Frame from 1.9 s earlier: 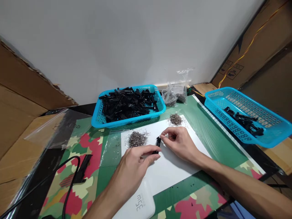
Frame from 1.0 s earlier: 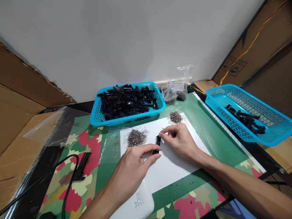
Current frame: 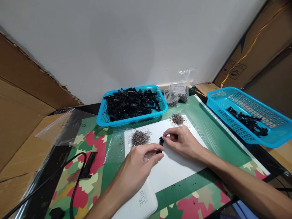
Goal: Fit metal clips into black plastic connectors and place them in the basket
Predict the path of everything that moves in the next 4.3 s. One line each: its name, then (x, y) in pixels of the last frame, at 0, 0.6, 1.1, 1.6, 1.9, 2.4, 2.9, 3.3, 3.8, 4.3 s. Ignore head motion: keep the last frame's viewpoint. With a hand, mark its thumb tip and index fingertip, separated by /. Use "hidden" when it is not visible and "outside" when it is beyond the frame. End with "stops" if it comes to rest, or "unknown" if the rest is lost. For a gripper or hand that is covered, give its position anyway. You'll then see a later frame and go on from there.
black plastic connector: (161, 144) (161, 144) (161, 145) (161, 145) (162, 144) (162, 145) (162, 146) (163, 146) (161, 144) (160, 134)
left hand: (163, 152)/(166, 147) (163, 153)/(166, 148) (163, 153)/(166, 148) (163, 154)/(166, 149) (163, 154)/(166, 149) (159, 153)/(161, 138) (160, 152)/(165, 145) (160, 154)/(162, 144) (159, 151)/(162, 141) (155, 140)/(153, 126)
right hand: (166, 137)/(164, 142) (166, 138)/(164, 141) (166, 139)/(165, 143) (164, 138)/(164, 145) (166, 139)/(165, 144) (168, 127)/(165, 130) (164, 128)/(166, 136) (165, 131)/(167, 140) (166, 127)/(166, 136) (167, 131)/(166, 132)

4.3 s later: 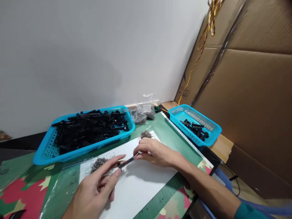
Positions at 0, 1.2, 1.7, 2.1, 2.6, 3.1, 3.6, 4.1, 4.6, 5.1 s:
black plastic connector: hidden hidden hidden hidden (113, 169) (123, 170) (121, 170) (132, 163) (120, 170) (87, 169)
thin metal pin tool: hidden hidden hidden hidden (121, 172) (123, 177) (124, 183) hidden hidden hidden
left hand: (121, 170)/(121, 154) (70, 168)/(72, 163) (89, 173)/(95, 178) (82, 174)/(91, 177) (106, 170)/(112, 168) (117, 172)/(119, 167) (122, 178)/(123, 168) (116, 172)/(117, 172) (111, 169)/(117, 167) (77, 163)/(87, 164)
right hand: (135, 156)/(134, 157) (152, 127)/(147, 131) (118, 133)/(119, 135) (113, 133)/(114, 129) (114, 169)/(124, 167) (125, 173)/(123, 173) (116, 172)/(125, 175) (133, 170)/(138, 165) (123, 169)/(128, 173) (114, 189)/(107, 193)

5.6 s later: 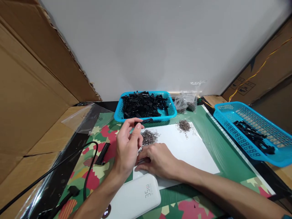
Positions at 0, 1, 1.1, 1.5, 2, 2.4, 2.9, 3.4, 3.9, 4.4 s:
black plastic connector: (144, 122) (150, 120) (151, 120) (154, 126) (161, 149) (163, 157) (164, 157) (163, 161) (163, 158) (163, 161)
small metal spring clip: hidden (165, 156) (165, 156) (165, 157) (175, 155) (166, 147) (167, 146) stops
left hand: (142, 123)/(142, 123) (153, 129)/(152, 128) (153, 129)/(153, 129) (157, 131)/(157, 131) (160, 133)/(160, 146) (165, 138)/(166, 152) (165, 139)/(165, 150) (168, 143)/(165, 152) (167, 141)/(166, 149) (169, 144)/(166, 153)
right hand: (136, 169)/(135, 166) (165, 158)/(165, 155) (164, 159)/(165, 154) (168, 159)/(166, 158) (173, 158)/(176, 156) (165, 150)/(168, 148) stops

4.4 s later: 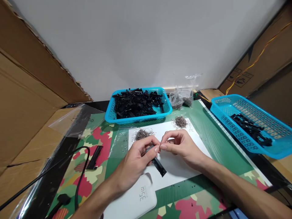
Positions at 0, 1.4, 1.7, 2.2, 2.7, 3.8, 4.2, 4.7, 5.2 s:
black plastic connector: (157, 164) (159, 154) (161, 155) (163, 155) (167, 152) (161, 161) (163, 169) (166, 167) (164, 163)
left hand: (162, 145)/(160, 155) (159, 141)/(160, 139) (160, 143)/(161, 140) (160, 144)/(161, 141) (160, 145)/(161, 138) (159, 140)/(161, 160) (161, 145)/(159, 164) (163, 147)/(166, 161) (160, 147)/(169, 146)
right hand: (159, 150)/(162, 147) (163, 146)/(162, 147) (163, 147)/(162, 147) (162, 147)/(162, 147) (162, 143)/(164, 145) (166, 145)/(168, 147) (165, 155)/(163, 154) (168, 155)/(164, 155) (167, 153)/(166, 154)

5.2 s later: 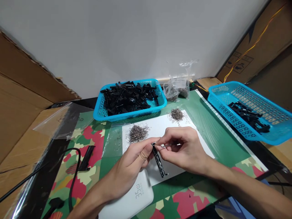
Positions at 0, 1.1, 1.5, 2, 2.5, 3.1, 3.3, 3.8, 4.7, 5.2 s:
black plastic connector: (158, 161) (161, 138) (157, 140) (155, 142) (156, 143) (156, 137) (156, 139) (156, 141) (163, 146) (164, 146)
thin metal pin tool: hidden hidden (163, 140) (167, 136) (171, 149) (178, 172) (176, 175) (174, 173) hidden hidden
left hand: (153, 144)/(163, 142) (154, 141)/(158, 135) (156, 143)/(158, 136) (154, 145)/(154, 139) (153, 146)/(155, 142) (147, 148)/(149, 150) (149, 151)/(150, 152) (150, 152)/(150, 154) (155, 147)/(160, 143) (155, 151)/(156, 151)
right hand: (161, 150)/(159, 151) (163, 142)/(161, 139) (163, 139)/(161, 140) (159, 141)/(157, 142) (159, 142)/(159, 145) (160, 152)/(158, 152) (159, 156)/(156, 154) (159, 155)/(155, 154) (171, 124)/(161, 124) (163, 127)/(161, 133)

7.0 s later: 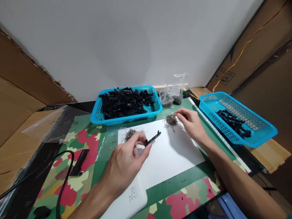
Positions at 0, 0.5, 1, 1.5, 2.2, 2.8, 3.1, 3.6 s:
black plastic connector: (152, 139) (145, 136) (145, 139) (145, 139) (146, 140) stops
small metal clip: hidden hidden hidden hidden hidden (173, 125) (172, 122) (165, 128)
left hand: (150, 145)/(145, 143) (145, 139)/(139, 137) (146, 142)/(141, 139) (145, 143)/(139, 140) (146, 144)/(140, 140) (146, 143)/(140, 139) (146, 144)/(141, 139) (146, 143)/(145, 138)
right hand: (176, 114)/(174, 117) (173, 133)/(175, 133) (175, 130)/(175, 131) (175, 127)/(173, 130) (172, 126)/(174, 123) (173, 124)/(174, 123) (172, 126)/(171, 123) (167, 128)/(165, 129)

